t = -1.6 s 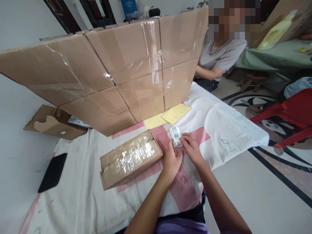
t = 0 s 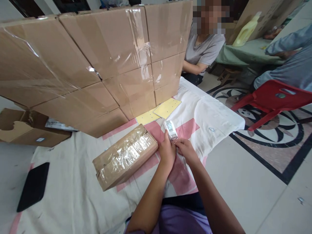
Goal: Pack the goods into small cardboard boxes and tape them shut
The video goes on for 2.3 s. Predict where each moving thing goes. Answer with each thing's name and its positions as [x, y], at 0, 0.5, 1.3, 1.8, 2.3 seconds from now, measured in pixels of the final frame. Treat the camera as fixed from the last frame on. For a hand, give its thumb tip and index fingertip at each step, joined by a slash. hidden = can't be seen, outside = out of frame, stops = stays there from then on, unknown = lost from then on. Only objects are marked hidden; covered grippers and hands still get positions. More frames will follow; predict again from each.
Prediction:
left hand: [172, 141]/[166, 130] [173, 141]/[167, 130] [138, 171]/[140, 163] [119, 149]/[119, 148] [125, 141]/[129, 134]
right hand: [174, 141]/[177, 146] [175, 143]/[179, 149] [153, 151]/[157, 157] [136, 137]/[140, 146] [139, 142]/[140, 150]

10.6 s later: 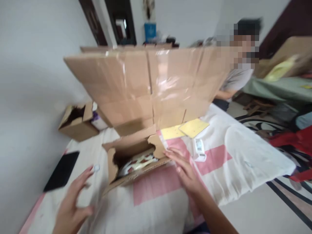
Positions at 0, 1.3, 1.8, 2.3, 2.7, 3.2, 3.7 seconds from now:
small cardboard box with notched flaps: [136, 161] [141, 159] [144, 159] [152, 157] [146, 169] [146, 166] [149, 162]
left hand: [104, 217]/[100, 179] [137, 173]/[132, 157] [139, 174]/[132, 159] [137, 152]/[140, 148] [136, 154]/[138, 157] [136, 152]/[135, 156] [135, 152]/[135, 152]
right hand: [175, 169]/[166, 154] [164, 157]/[159, 144] [164, 156]/[159, 146] [164, 157]/[159, 146] [164, 156]/[159, 146] [169, 149]/[161, 143] [161, 144]/[150, 139]

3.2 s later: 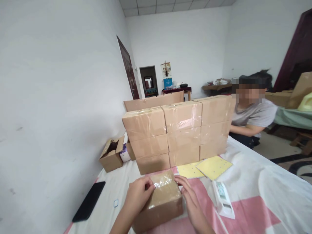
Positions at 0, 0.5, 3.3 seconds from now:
small cardboard box with notched flaps: [160, 200] [162, 195] [148, 200]
right hand: [182, 187]/[175, 179] [174, 179]/[164, 173] outside

